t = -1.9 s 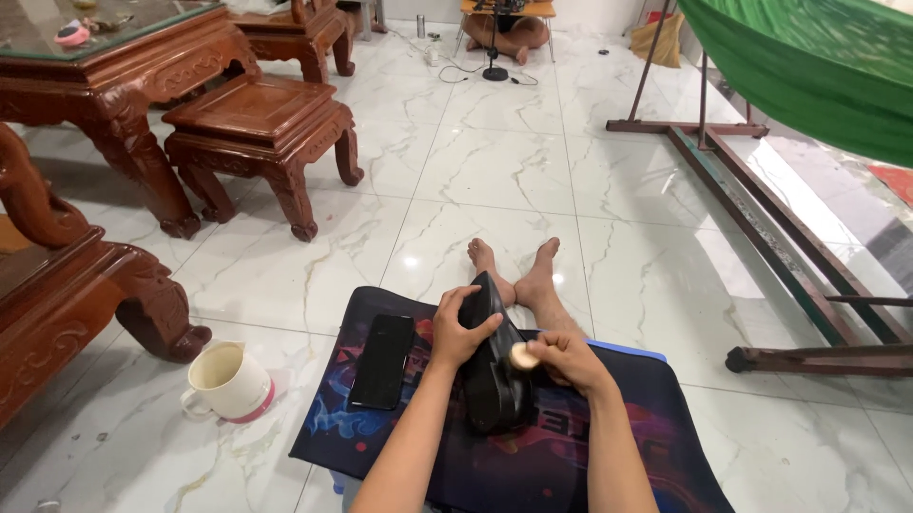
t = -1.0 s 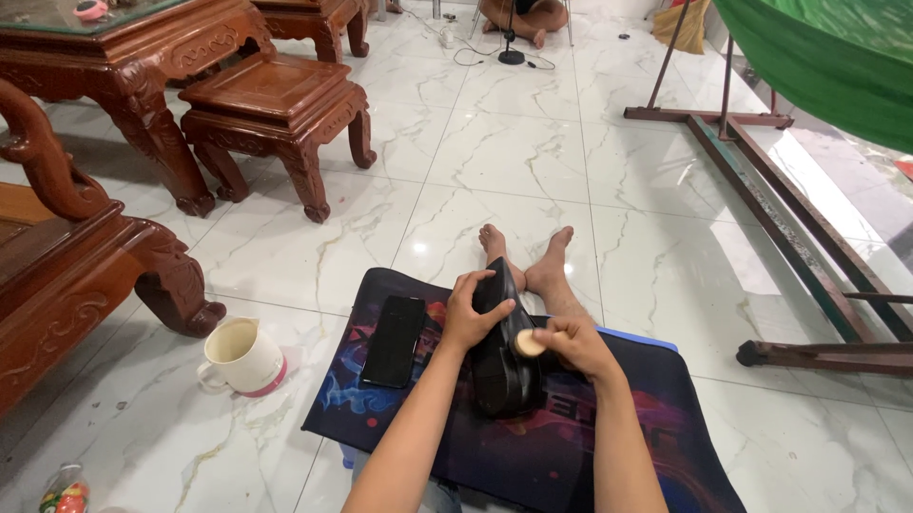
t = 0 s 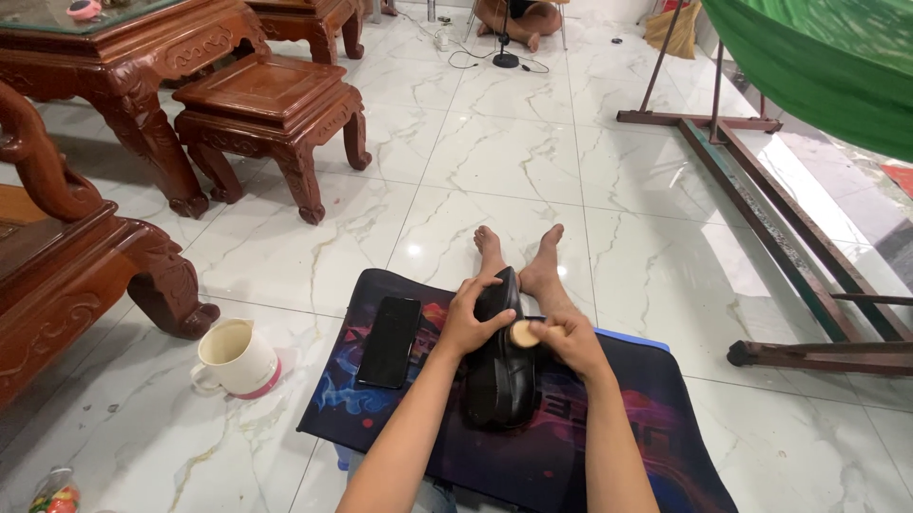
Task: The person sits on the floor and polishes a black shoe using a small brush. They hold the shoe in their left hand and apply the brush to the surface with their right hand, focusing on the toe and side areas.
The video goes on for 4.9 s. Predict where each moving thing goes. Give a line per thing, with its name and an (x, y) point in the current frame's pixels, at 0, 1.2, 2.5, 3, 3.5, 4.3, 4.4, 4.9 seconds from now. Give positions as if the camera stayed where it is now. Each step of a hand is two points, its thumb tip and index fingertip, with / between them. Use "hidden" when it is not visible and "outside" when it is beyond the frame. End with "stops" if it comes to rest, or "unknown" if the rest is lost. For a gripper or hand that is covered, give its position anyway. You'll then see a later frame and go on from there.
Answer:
left hand: (516, 316)/(502, 282) (519, 321)/(507, 285) (522, 323)/(507, 287) (522, 321)/(508, 288) (520, 320)/(507, 285) (516, 321)/(501, 289) (515, 321)/(498, 292) (514, 321)/(494, 300)
right hand: (531, 327)/(543, 338) (527, 323)/(549, 300) (519, 339)/(532, 314) (542, 311)/(558, 305) (547, 304)/(552, 306) (544, 306)/(549, 305) (554, 303)/(554, 299) (550, 306)/(550, 314)

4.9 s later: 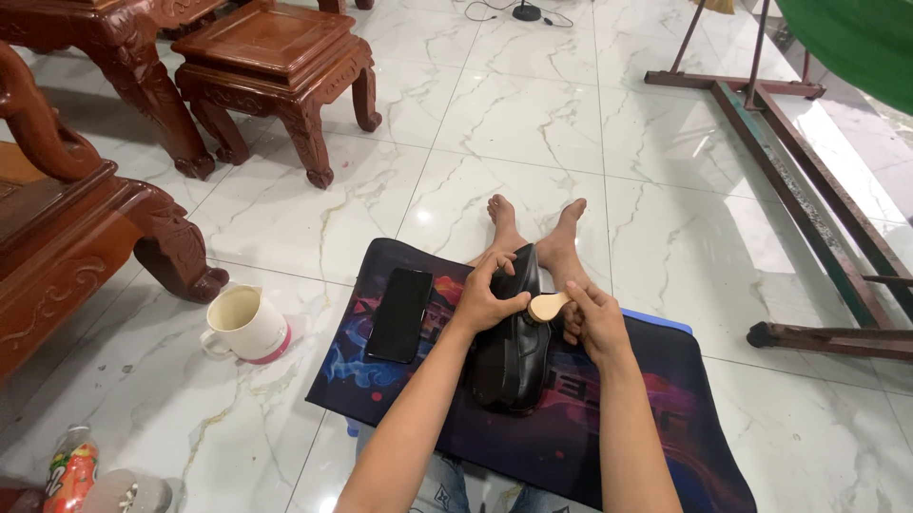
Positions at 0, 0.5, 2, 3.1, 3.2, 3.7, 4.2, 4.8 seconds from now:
small wooden brush: (551, 305) (543, 323) (551, 308) (563, 293) (558, 299) (558, 301) (555, 304) (543, 321)
right hand: (570, 284)/(569, 292) (556, 298)/(560, 313) (569, 284)/(573, 307) (588, 276)/(588, 301) (584, 278)/(584, 304) (578, 280)/(582, 307) (575, 282)/(578, 307) (558, 293)/(568, 315)

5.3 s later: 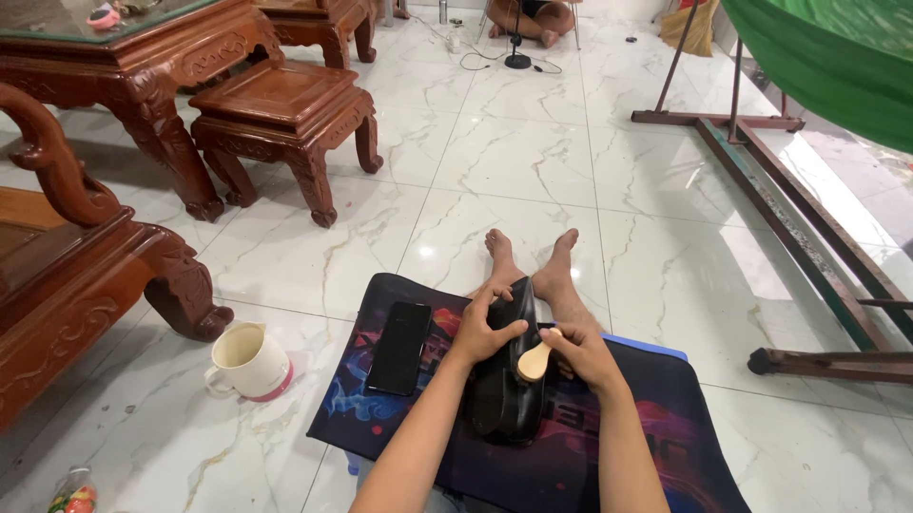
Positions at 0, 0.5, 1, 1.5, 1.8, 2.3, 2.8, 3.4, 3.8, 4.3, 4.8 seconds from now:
small wooden brush: (536, 359) (537, 363) (539, 357) (551, 351) (548, 346) (549, 350) (539, 348) (547, 333) stops
right hand: (543, 330)/(555, 350) (543, 332)/(559, 352) (550, 323)/(561, 345) (562, 318)/(560, 323) (565, 316)/(561, 314) (562, 320)/(563, 318) (552, 321)/(554, 321) (566, 311)/(569, 311) stops

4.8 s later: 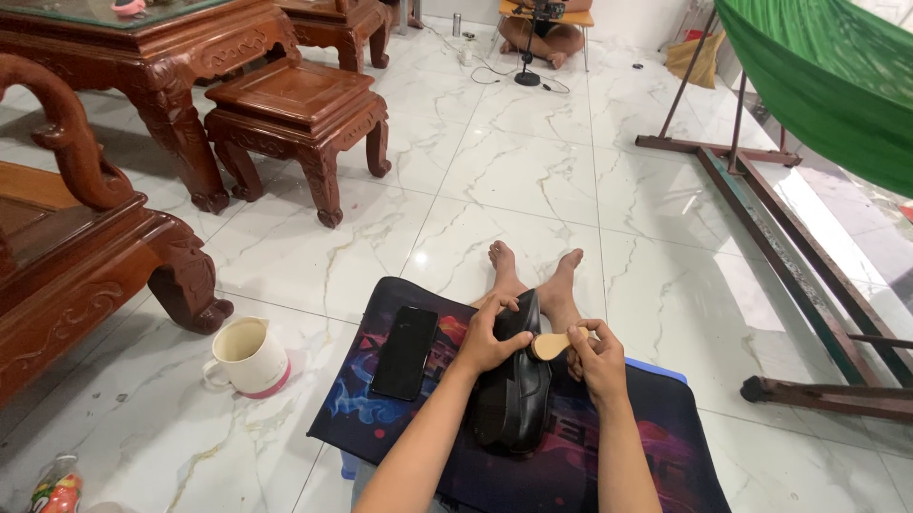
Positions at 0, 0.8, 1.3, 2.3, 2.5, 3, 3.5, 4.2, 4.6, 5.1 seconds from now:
black leather shoe: (512, 375) (512, 379) (514, 376) (518, 377) (517, 377) (513, 380) (515, 380) (511, 388) (498, 395) (497, 406)
small wooden brush: (553, 343) (554, 349) (554, 349) (541, 396) (544, 382) (536, 392) (538, 389) (551, 353) (550, 346) (551, 359)
left hand: (533, 340)/(514, 314) (527, 341)/(515, 314) (534, 340)/(516, 316) (540, 343)/(520, 318) (538, 343)/(521, 318) (538, 343)/(520, 319) (541, 348)/(524, 320) (528, 347)/(525, 317) (527, 336)/(543, 317) (519, 347)/(536, 327)
right hand: (573, 330)/(576, 330) (573, 333)/(575, 333) (570, 332)/(574, 330) (544, 369)/(547, 355) (553, 358)/(556, 345) (549, 365)/(550, 353) (547, 362)/(552, 349) (570, 339)/(569, 339) (569, 335)/(563, 336) (575, 329)/(572, 347)

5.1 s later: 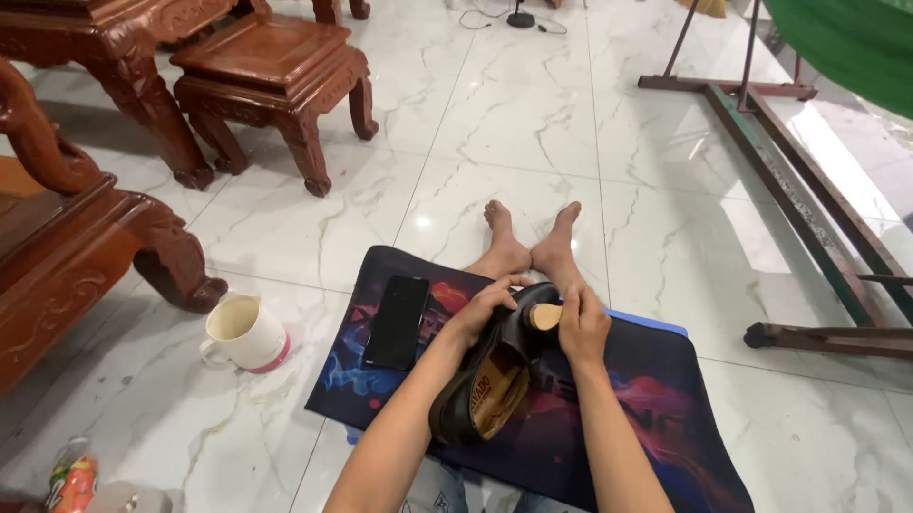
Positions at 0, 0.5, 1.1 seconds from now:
right hand: (572, 284)/(570, 303) (570, 300)/(572, 291) (573, 301)/(583, 289)

